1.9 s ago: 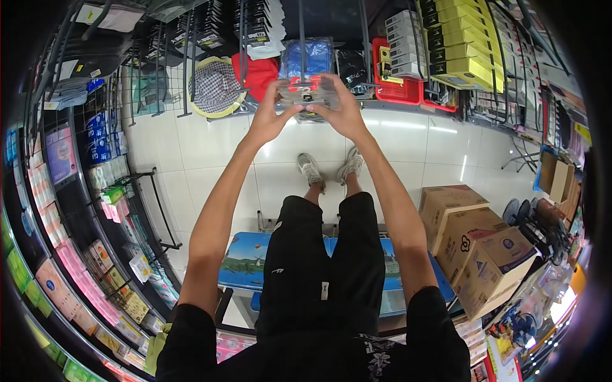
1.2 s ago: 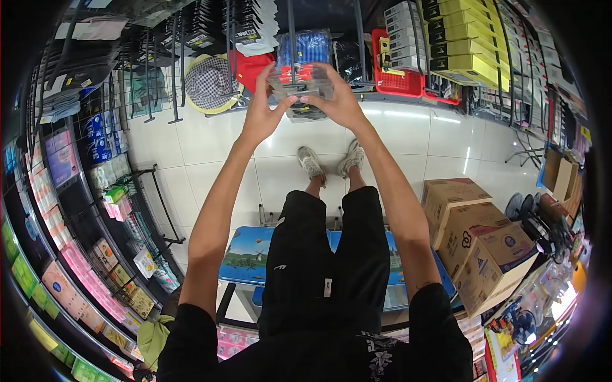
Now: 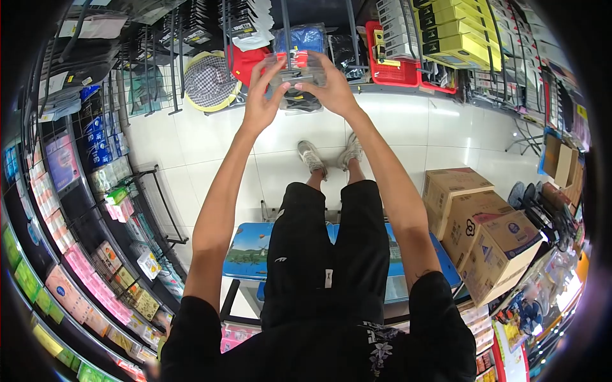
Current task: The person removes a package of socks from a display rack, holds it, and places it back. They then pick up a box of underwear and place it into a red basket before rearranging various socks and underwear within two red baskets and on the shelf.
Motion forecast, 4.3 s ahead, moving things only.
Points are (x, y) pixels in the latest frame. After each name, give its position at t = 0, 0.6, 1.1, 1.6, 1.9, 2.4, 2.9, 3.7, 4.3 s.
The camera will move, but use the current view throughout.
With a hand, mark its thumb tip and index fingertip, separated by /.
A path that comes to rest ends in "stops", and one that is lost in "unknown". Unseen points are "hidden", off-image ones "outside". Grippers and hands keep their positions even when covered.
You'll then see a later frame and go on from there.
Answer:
left hand: (289, 85)/(286, 59) (288, 83)/(288, 59) (286, 80)/(280, 61) (267, 70)/(278, 62) (265, 66)/(277, 63) (264, 71)/(275, 69) (287, 87)/(275, 70) (287, 84)/(277, 73) (287, 83)/(275, 76)

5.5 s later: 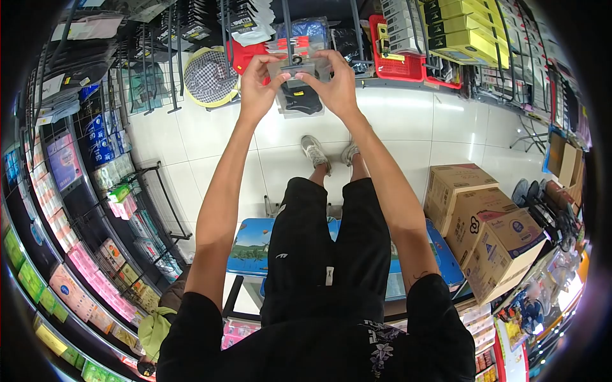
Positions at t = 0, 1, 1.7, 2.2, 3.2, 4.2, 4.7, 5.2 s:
left hand: (290, 77)/(278, 62) (289, 80)/(278, 61) (286, 72)/(278, 51) (285, 72)/(279, 53) (268, 59)/(275, 55) (265, 55)/(269, 53) stops
right hand: (299, 76)/(318, 54) (302, 77)/(318, 57) (300, 71)/(314, 49) (301, 72)/(315, 49) (301, 71)/(317, 48) (304, 72)/(320, 47) (316, 81)/(328, 69) (304, 86)/(302, 60)

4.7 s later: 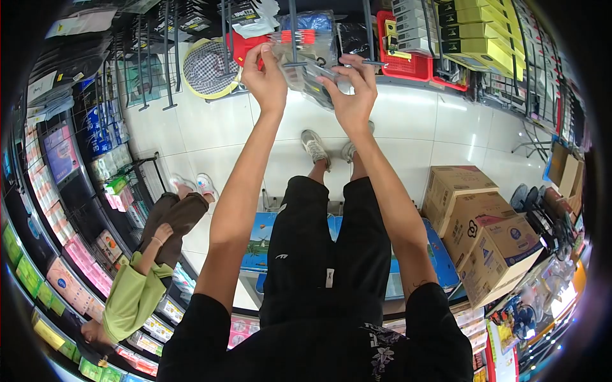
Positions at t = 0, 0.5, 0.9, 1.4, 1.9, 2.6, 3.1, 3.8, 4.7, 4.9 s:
clear sock packages with red labels: (302, 65) (298, 63) (301, 54) (302, 58) (301, 55) (300, 62) (302, 32) outside outside outside
left hand: (267, 46)/(271, 45) (265, 48)/(270, 46) (266, 37)/(270, 35) (266, 54)/(265, 39) (285, 59)/(280, 52) (281, 52)/(278, 50) (309, 35)/(301, 40) (314, 2)/outside (278, 188)/(275, 187) (269, 201)/(271, 204)
right hand: (321, 79)/(335, 68) (308, 84)/(307, 56) (303, 74)/(305, 43) (305, 74)/(310, 62) (302, 65)/(309, 50) (299, 61)/(308, 51) (335, 118)/(346, 101) (329, 208)/(329, 202) (369, 203)/(373, 196) (403, 216)/(407, 208)

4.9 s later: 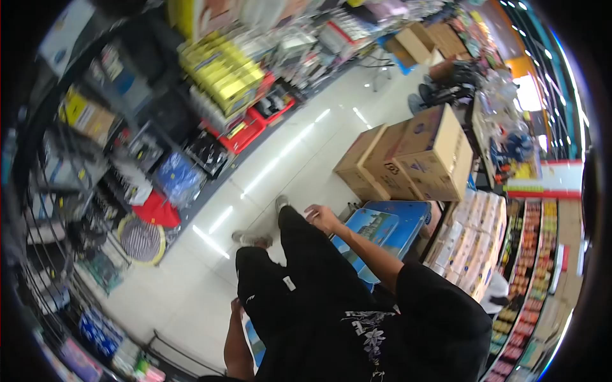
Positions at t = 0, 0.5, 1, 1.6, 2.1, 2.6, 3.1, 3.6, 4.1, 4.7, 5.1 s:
left hand: (242, 295)/(245, 295) (231, 252)/(232, 247) (301, 197)/(303, 197) (306, 133)/(306, 138) (299, 139)/(294, 138) (340, 118)/(331, 120) (340, 157)/(336, 159) (314, 191)/(311, 194) (300, 214)/(300, 225) (293, 160)/(291, 158) (268, 147)/(266, 149)
right hand: (308, 219)/(307, 212) (351, 219)/(350, 224) (369, 180)/(368, 180) (372, 146)/(370, 148) (382, 126)/(380, 131) (378, 116)/(377, 118) (367, 126)/(367, 128) (360, 127)/(359, 129) (350, 157)/(350, 160) (310, 132)/(308, 130) (279, 138)/(277, 137)

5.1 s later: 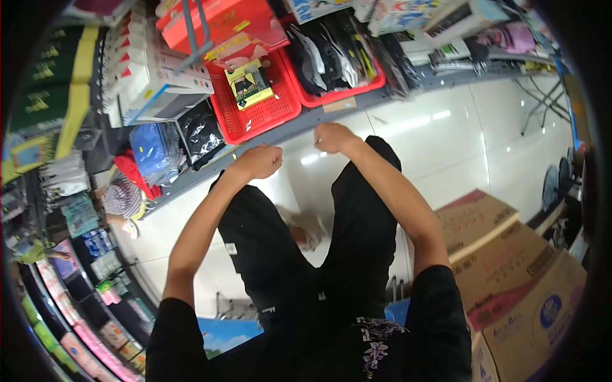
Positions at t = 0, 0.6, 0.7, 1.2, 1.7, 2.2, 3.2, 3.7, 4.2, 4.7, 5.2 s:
yellow underwear box: (250, 84) (250, 84) (250, 84) (242, 87) (244, 90) (298, 56) (333, 43) (263, 89) (258, 92) (234, 108) (236, 117)
left hand: (278, 161)/(276, 161) (277, 192)/(281, 181) (277, 193)/(282, 181) (279, 202)/(284, 191) (278, 203)/(285, 187) (280, 197)/(289, 181) (281, 197)/(293, 181) (293, 192)/(297, 179) (292, 191)/(295, 177) (289, 183)/(292, 167) (236, 133)/(229, 112)
right hand: (319, 145)/(319, 141) (300, 67)/(302, 56) (297, 56)/(298, 43) (245, 99)/(255, 71) (240, 111)/(253, 74) (306, 72)/(311, 39) (340, 39)/(364, 15) (265, 88)/(275, 74) (258, 102)/(267, 73) (230, 118)/(240, 107) (262, 78)/(257, 66)

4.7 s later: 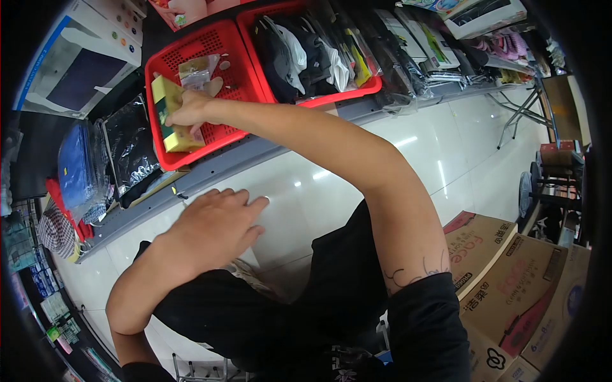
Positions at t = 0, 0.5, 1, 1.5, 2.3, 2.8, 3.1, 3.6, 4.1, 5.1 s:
yellow underwear box: (175, 115) (173, 119) (171, 118) (178, 111) (171, 114) (160, 121) (159, 121) (187, 103) (182, 106) (177, 112)
bunch of black, grey and white socks: (281, 57) (281, 57) (278, 62) (280, 62) (286, 61) (215, 83) (216, 93) (224, 91) stops
left hand: (255, 231)/(259, 204) (171, 147)/(163, 112) (168, 107)/(157, 79) (185, 102)/(171, 71) (170, 106)/(162, 81) (155, 98)/(151, 83) (161, 104)/(154, 83) (187, 85)/(183, 64) (182, 90)/(177, 69) (177, 100)/(174, 77)
right hand: (168, 129)/(184, 117) (218, 68)/(215, 53) (268, 53)/(283, 26) (265, 74)/(284, 44) (277, 58)/(296, 39) (209, 67)/(221, 52) (221, 95)/(233, 70) (289, 46)/(306, 29) (280, 68)/(296, 34) (284, 65)/(314, 28)

